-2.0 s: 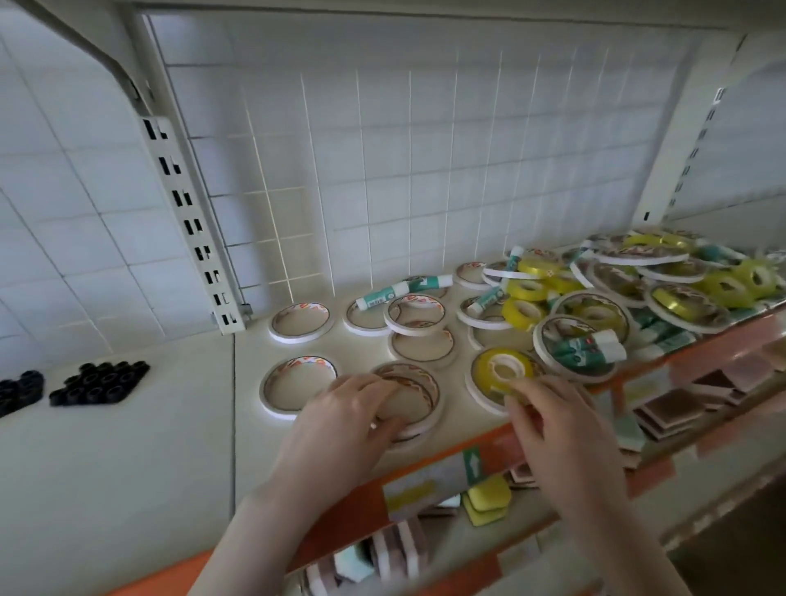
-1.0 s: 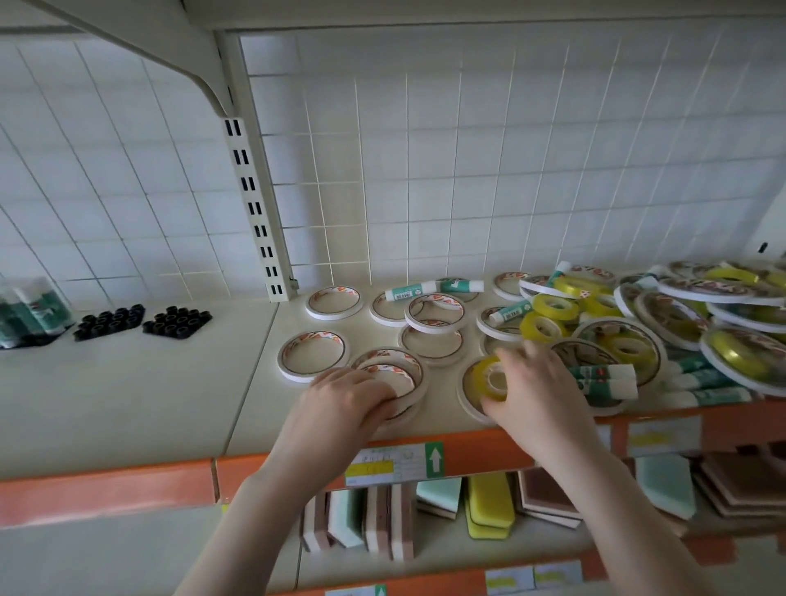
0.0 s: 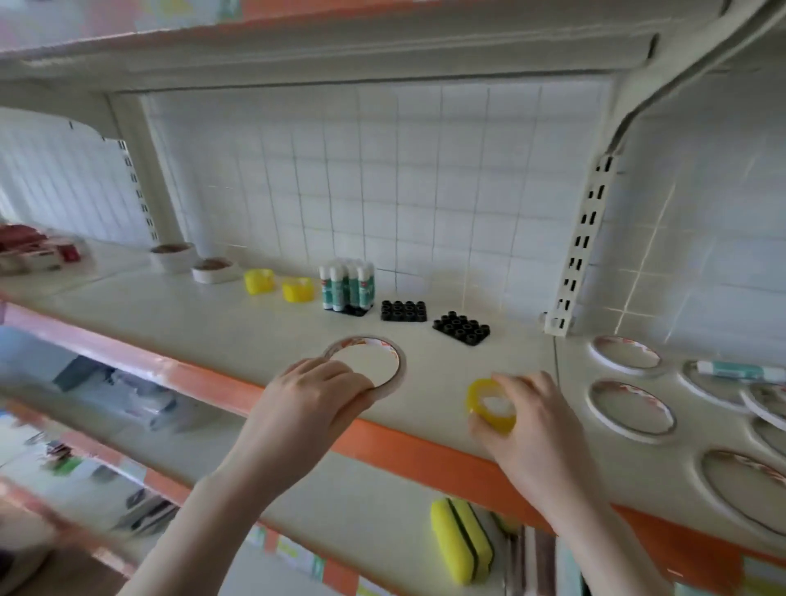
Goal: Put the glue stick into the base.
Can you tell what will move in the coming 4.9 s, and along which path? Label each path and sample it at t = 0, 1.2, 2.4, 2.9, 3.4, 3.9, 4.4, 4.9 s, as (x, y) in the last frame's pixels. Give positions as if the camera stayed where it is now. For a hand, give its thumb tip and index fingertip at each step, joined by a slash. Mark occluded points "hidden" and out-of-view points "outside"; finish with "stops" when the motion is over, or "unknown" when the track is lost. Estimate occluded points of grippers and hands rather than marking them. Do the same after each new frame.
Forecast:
white tape roll: (365, 365) (197, 241) (212, 251) (209, 249) (191, 241) (186, 241) (208, 256) (212, 257)
yellow tape roll: (491, 404) (292, 266) (300, 279) stops
left hand: (372, 390)/(363, 398) (189, 249)/(196, 257) (202, 257)/(207, 266) (199, 255)/(206, 263) (182, 247)/(191, 255) (177, 242)/(186, 255) (206, 259)/(210, 265) (210, 263)/(215, 268)
right hand: (469, 412)/(485, 370) (279, 267)/(300, 250) (282, 292)/(309, 267) (282, 291)/(309, 263) (277, 292)/(301, 259) (242, 263)/(249, 268) (239, 289)/(237, 292) (242, 293)/(245, 295)

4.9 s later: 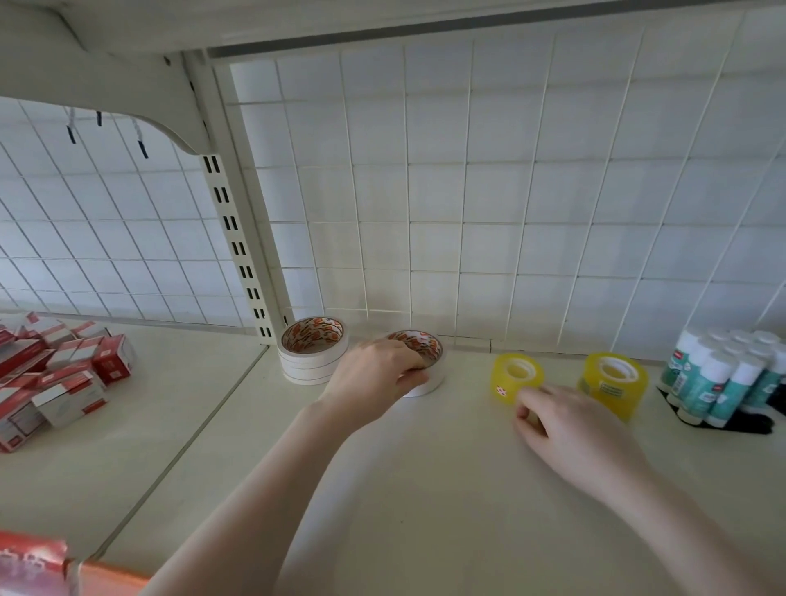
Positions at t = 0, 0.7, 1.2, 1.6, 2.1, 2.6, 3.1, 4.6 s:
left hand: (428, 364)/(425, 367) (420, 373)/(428, 372) (415, 378)/(420, 374) (431, 422)/(422, 389) (593, 520)/(573, 463) outside outside outside
right hand: (515, 415)/(523, 418) (515, 404)/(517, 406) (517, 408)/(520, 407) (616, 429)/(610, 411) outside outside unknown

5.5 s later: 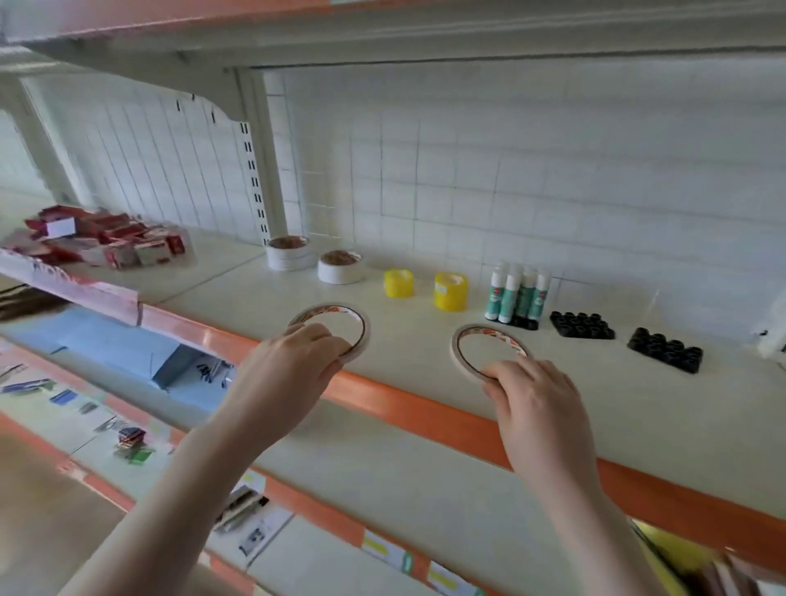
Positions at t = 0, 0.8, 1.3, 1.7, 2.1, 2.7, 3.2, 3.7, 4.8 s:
large white tape roll: (329, 333) (231, 231) (244, 221) (247, 220) (251, 221) (280, 230) (283, 232) (287, 236) (288, 240)
white tape roll: (490, 353) (348, 246) (344, 257) stops
left hand: (345, 357)/(341, 361) (244, 251)/(246, 255) (249, 238)/(255, 242) (253, 228)/(261, 244) (256, 230)/(261, 243) (286, 232)/(288, 241) (289, 239)/(285, 247) (288, 250)/(290, 250) (280, 252)/(289, 251)
right hand: (492, 398)/(494, 387) (338, 247)/(339, 248) (338, 256)/(338, 258) (335, 260)/(336, 260) (334, 263)/(334, 260) (328, 274)/(336, 281) (349, 287)/(352, 292) (347, 284)/(351, 289) (339, 287)/(352, 289)

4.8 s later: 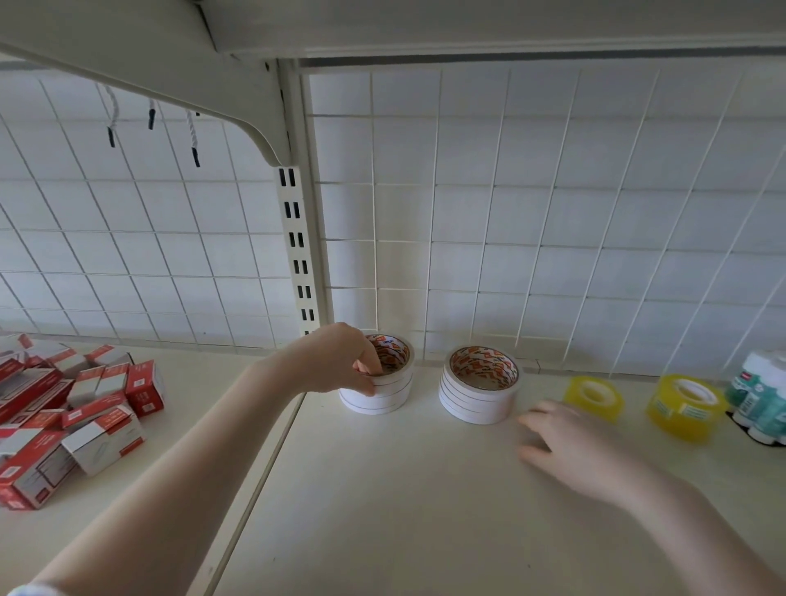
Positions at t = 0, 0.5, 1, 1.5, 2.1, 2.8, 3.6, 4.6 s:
left hand: (374, 384)/(381, 375) (392, 419)/(384, 371) (532, 531)/(496, 455) outside outside outside outside outside
right hand: (509, 433)/(512, 423) (563, 469)/(565, 452) outside outside unknown

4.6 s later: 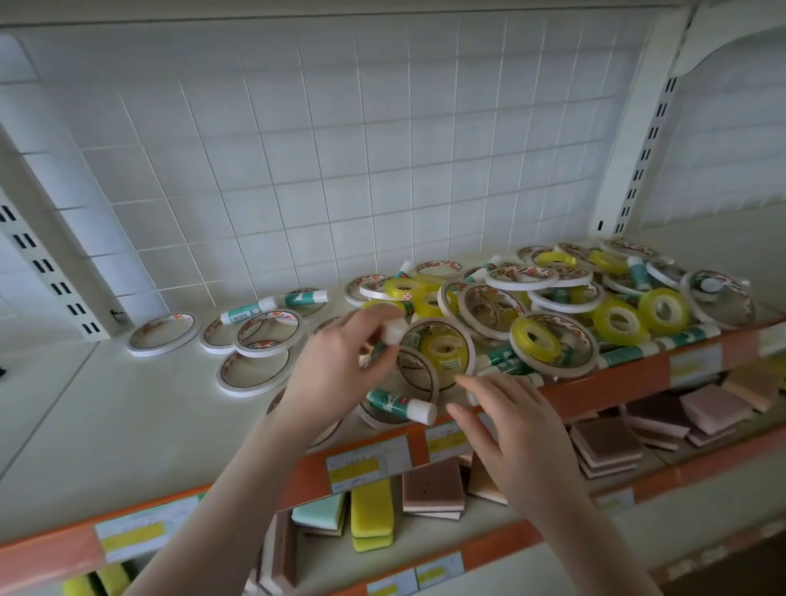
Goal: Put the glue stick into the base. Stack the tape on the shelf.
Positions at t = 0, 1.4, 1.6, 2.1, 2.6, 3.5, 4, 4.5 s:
green and white glue stick: (386, 340) outside outside outside outside outside outside outside
green and white glue stick: (402, 406) (168, 384) outside outside outside outside outside outside
left hand: (394, 344)/(402, 313) outside outside outside outside outside outside outside
right hand: (455, 397)/(459, 379) (166, 365)/(174, 357) outside outside outside outside outside outside

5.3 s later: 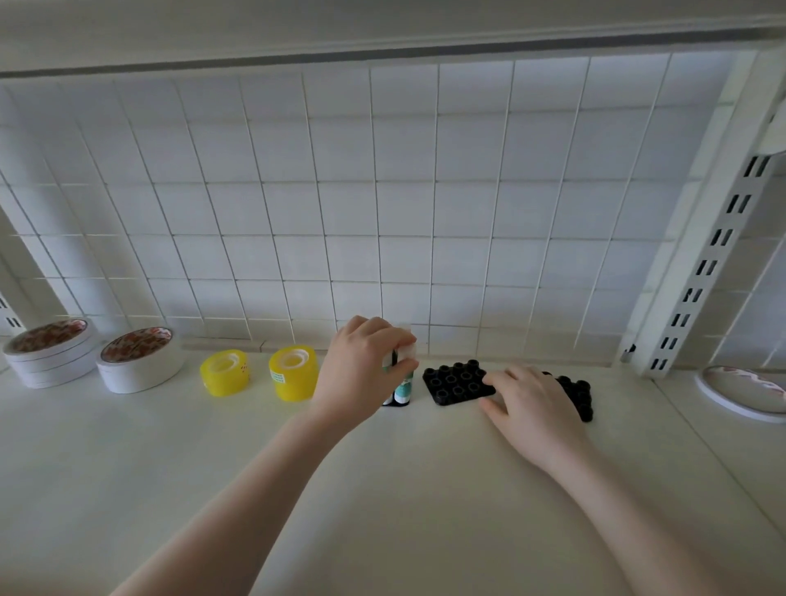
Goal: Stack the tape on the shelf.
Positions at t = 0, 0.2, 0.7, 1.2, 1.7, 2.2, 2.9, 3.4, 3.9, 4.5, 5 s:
white tape roll: (743, 392) (743, 392) (743, 392) (743, 392) (743, 392) (743, 392) (743, 392) (743, 392) (736, 394) (771, 413) outside
left hand: (409, 359)/(409, 344) (407, 360)/(407, 347) (403, 362)/(403, 350) (397, 375)/(402, 351) (522, 441)/(509, 395) outside outside outside outside/(766, 413) outside outside
right hand: (482, 385)/(480, 369) (480, 385)/(478, 369) (480, 387)/(480, 373) (499, 369)/(498, 354) (742, 486)/(741, 455) outside outside outside outside outside outside

